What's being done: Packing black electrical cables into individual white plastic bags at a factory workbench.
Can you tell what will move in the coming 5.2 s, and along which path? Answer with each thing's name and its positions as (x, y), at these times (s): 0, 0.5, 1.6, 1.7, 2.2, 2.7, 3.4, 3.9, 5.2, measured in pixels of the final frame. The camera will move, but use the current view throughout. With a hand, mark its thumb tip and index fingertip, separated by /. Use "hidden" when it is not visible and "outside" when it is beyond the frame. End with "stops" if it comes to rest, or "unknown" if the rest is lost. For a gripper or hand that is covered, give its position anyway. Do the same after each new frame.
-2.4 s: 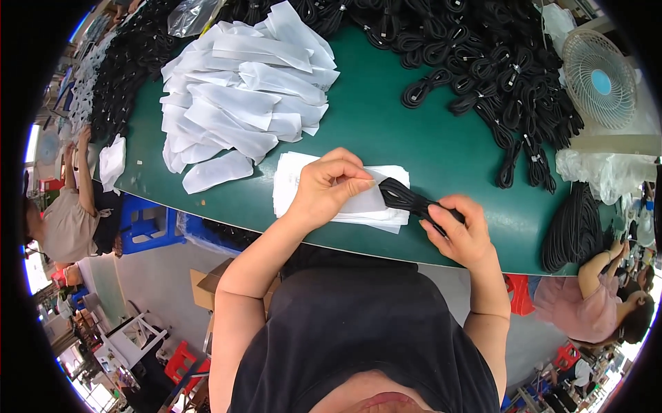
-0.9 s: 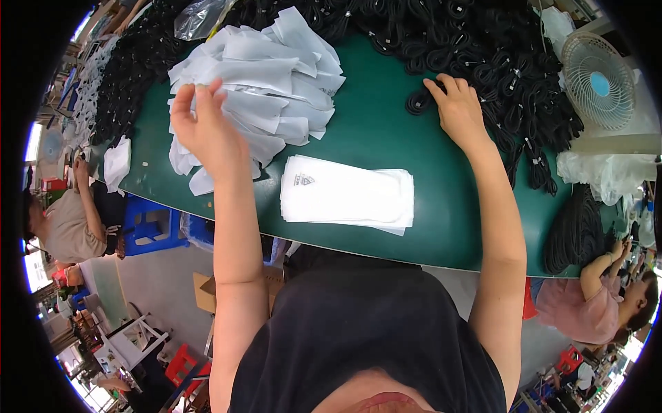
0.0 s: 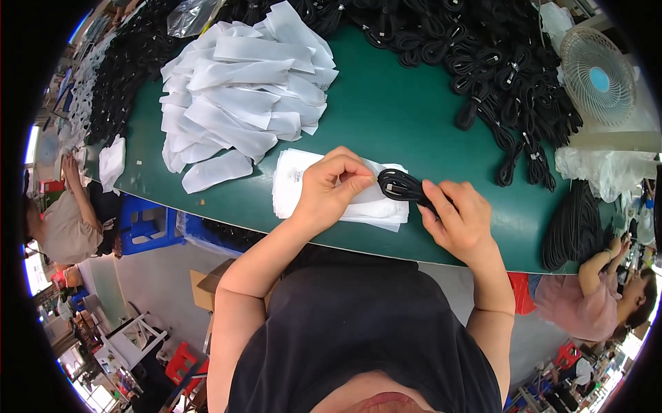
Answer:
coiled black cable: (416, 192) (414, 218) hidden hidden hidden hidden hidden hidden hidden
white plastic bag: (357, 189) (390, 209) (287, 69) stops
coiled black cable: hidden hidden (447, 139) (445, 169) (413, 212) (406, 221) hidden hidden hidden
white plastic bag: hidden hidden (343, 189) (350, 189) (348, 188) (352, 187) (329, 78) (344, 43) (344, 43)
white plastic bag: hidden hidden hidden hidden hidden hidden (345, 191) (341, 186) (370, 137)
left hand: (371, 182)/(369, 179) (397, 199)/(393, 195) (370, 186)/(372, 180) (369, 183)/(369, 179) (365, 178)/(367, 175) (373, 188)/(373, 184) (273, 63)/(278, 61) (369, 187)/(373, 178) (331, 108)/(338, 107)
right hand: (427, 206)/(428, 184) (389, 247)/(408, 194) (456, 160)/(467, 149) (462, 196)/(476, 182) (441, 243)/(441, 240) (428, 239)/(434, 224) (393, 78)/(416, 67) (443, 146)/(455, 141) (424, 128)/(446, 85)

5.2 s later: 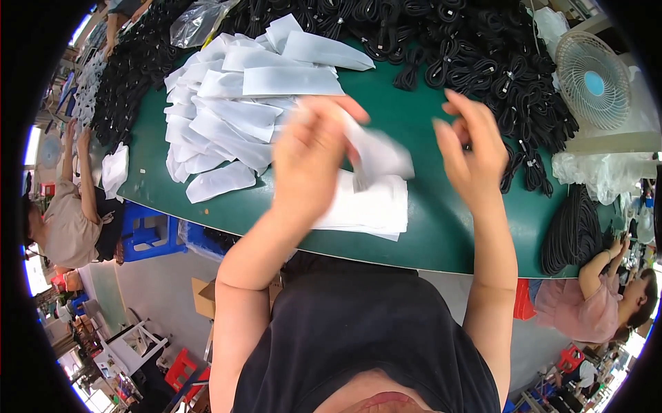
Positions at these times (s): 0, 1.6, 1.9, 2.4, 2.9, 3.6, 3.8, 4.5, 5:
white plastic bag: (370, 150) (290, 34) (290, 34) (290, 34) hidden hidden hidden hidden hidden
white plastic bag: (346, 204) (352, 188) (362, 176) (347, 107) (287, 36) stops
coiled black cable: hidden (467, 126) (467, 126) (467, 126) (470, 128) (409, 206) (410, 210) (412, 221) hidden
white plastic bag: hidden hidden hidden (353, 202) (346, 196) (346, 192) (350, 190) (362, 180) (248, 62)
left hand: (333, 122)/(340, 121) (365, 197)/(365, 193) (374, 200)/(370, 195) (301, 90)/(310, 84) (373, 199)/(378, 190) (365, 181)/(366, 179) (366, 181)/(367, 179) (391, 202)/(388, 200) (233, 77)/(240, 72)
right hand: (421, 140)/(441, 97) (432, 236)/(444, 209) (410, 241)/(411, 221) (450, 138)/(468, 123) (460, 147)/(471, 129) (440, 226)/(430, 218) (441, 228)/(426, 225) (420, 231)/(412, 217) (500, 153)/(502, 138)

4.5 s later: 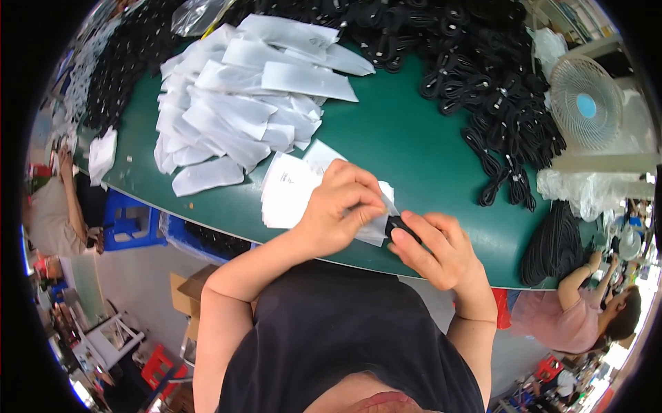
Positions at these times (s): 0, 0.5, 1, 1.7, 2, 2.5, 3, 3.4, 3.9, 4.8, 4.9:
white plastic bag: (352, 186) (247, 58) (274, 75) stops
coiled black cable: hidden hidden (435, 170) (398, 221) (402, 217) (414, 212) (407, 158) (390, 147) (376, 140) hidden hidden
white plastic bag: hidden (329, 206) (325, 198) (330, 195) (332, 192) (358, 172) (398, 159) (378, 163) (370, 170) (315, 54) (315, 54)
coiled black cable: hidden hidden hidden hidden hidden hidden hidden hidden (429, 88) (410, 90) (417, 107)
left hand: (377, 209)/(375, 207) (230, 71)/(237, 67) (359, 211)/(362, 203) (359, 201)/(358, 196) (360, 205)/(357, 201) (379, 208)/(374, 203) (397, 145)/(392, 142) (378, 115)/(376, 119) (359, 108)/(360, 115) (336, 167)/(339, 153) (352, 203)/(358, 193)
right hand: (405, 239)/(399, 225) (486, 167)/(490, 152) (445, 185)/(447, 163) (410, 234)/(408, 220) (415, 221)/(409, 212) (407, 211)/(411, 205) (411, 88)/(441, 82) (413, 90)/(441, 75) (379, 170)/(390, 158) (407, 109)/(423, 91) (417, 121)/(430, 100)

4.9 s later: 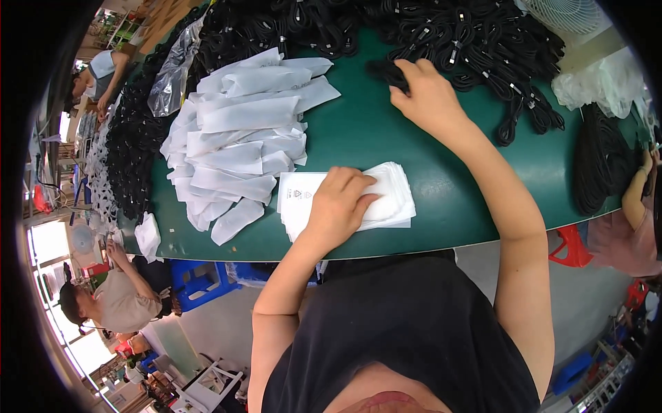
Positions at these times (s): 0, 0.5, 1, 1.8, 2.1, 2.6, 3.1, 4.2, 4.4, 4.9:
coiled black cable: (393, 75) (413, 189) (400, 201) hidden hidden hidden hidden hidden hidden hidden
white plastic bag: (344, 197) (350, 198) (348, 198) (243, 108) (300, 96) stops
coiled black cable: hidden hidden hidden (415, 52) (409, 48) (422, 177) (422, 174) (385, 198) hidden hidden
white plastic bag: hidden hidden hidden (347, 201) (347, 201) (348, 197) (345, 197) (375, 196) (340, 134) (282, 123)
left hand: (368, 194)/(368, 183) (359, 190)/(358, 184) (357, 186)/(356, 182) (201, 136)/(202, 132) (346, 180)/(343, 171) (363, 188)/(360, 183) (370, 191)/(367, 185) (364, 183)/(360, 178) (300, 126)/(305, 126) (359, 190)/(355, 180)
right hand: (399, 89)/(401, 62) (445, 210)/(440, 177) (427, 221)/(418, 199) (439, 48)/(422, 28) (426, 56)/(424, 39) (444, 192)/(450, 166) (440, 194)/(450, 172) (404, 209)/(409, 152) (441, 78)/(430, 60) (431, 64)/(419, 49)

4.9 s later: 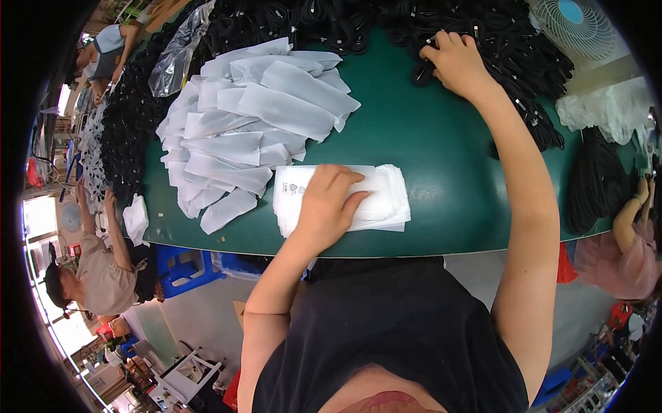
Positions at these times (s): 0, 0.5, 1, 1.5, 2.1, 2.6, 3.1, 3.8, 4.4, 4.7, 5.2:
coiled black cable: (429, 64) (410, 185) (411, 216) hidden hidden hidden hidden hidden hidden hidden hidden
white plastic bag: (343, 196) (345, 195) (382, 204) (292, 86) (298, 90) (298, 90) (298, 90) (298, 90) hidden hidden hidden
coiled black cable: hidden (445, 102) (445, 102) (449, 100) (419, 163) (424, 173) (412, 198) (402, 216) hidden hidden hidden
white plastic bag: hidden hidden hidden (347, 199) (345, 195) (344, 196) (350, 193) (358, 201) (355, 139) (336, 76) (336, 76)
left hand: (357, 189)/(354, 178) (355, 192)/(354, 186) (385, 203)/(384, 195) (260, 115)/(254, 107) (360, 188)/(359, 182) (369, 194)/(370, 187) (357, 186)/(357, 182) (367, 187)/(363, 182) (311, 123)/(317, 119) (265, 117)/(259, 108) (366, 193)/(364, 189)
right hand: (439, 70)/(429, 55) (413, 198)/(412, 169) (387, 230)/(390, 188) (438, 126)/(460, 107) (447, 192)/(442, 165) (450, 202)/(445, 184) (443, 220)/(431, 210) (423, 224)/(410, 211) (477, 111)/(471, 91) (462, 118)/(462, 105) (448, 150)/(428, 133)

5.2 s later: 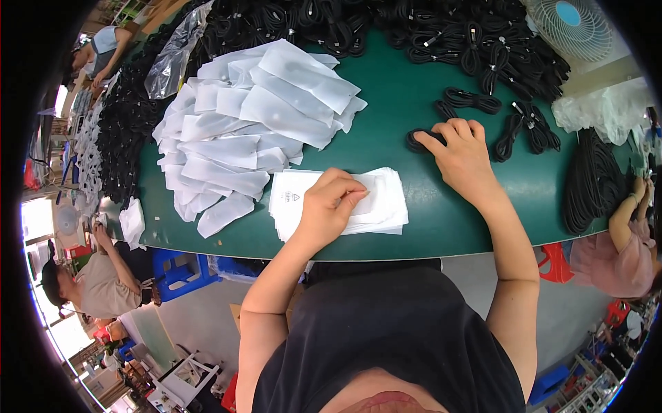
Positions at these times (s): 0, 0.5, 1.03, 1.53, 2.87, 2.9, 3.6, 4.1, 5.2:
coiled black cable: (432, 140) (401, 188) (416, 186) (397, 195) hidden hidden hidden hidden hidden
white plastic bag: (341, 199) (348, 198) (365, 173) (386, 197) (323, 45) stops
coiled black cable: (448, 114) (448, 114) (448, 114) (448, 114) (429, 192) (428, 195) (401, 214) hidden hidden
white plastic bag: hidden hidden hidden hidden (344, 200) (344, 200) (388, 209) (284, 61) (294, 54)
coiled black cable: (473, 100) (473, 100) (473, 100) (473, 100) (473, 100) (473, 100) (473, 100) (471, 98) (400, 197)
left hand: (362, 197)/(361, 192) (363, 192)/(361, 188) (382, 195)/(376, 191) (361, 162)/(363, 160) (364, 197)/(362, 191) (362, 197)/(360, 192) (383, 203)/(379, 198) (237, 70)/(241, 66) (361, 197)/(361, 192)
right hand: (444, 152)/(423, 136) (415, 200)/(403, 186) (402, 168)/(423, 155) (414, 134)/(446, 95) (436, 204)/(434, 182) (436, 207)/(434, 186) (385, 239)/(403, 195) (472, 116)/(465, 91) (428, 213)/(413, 200)

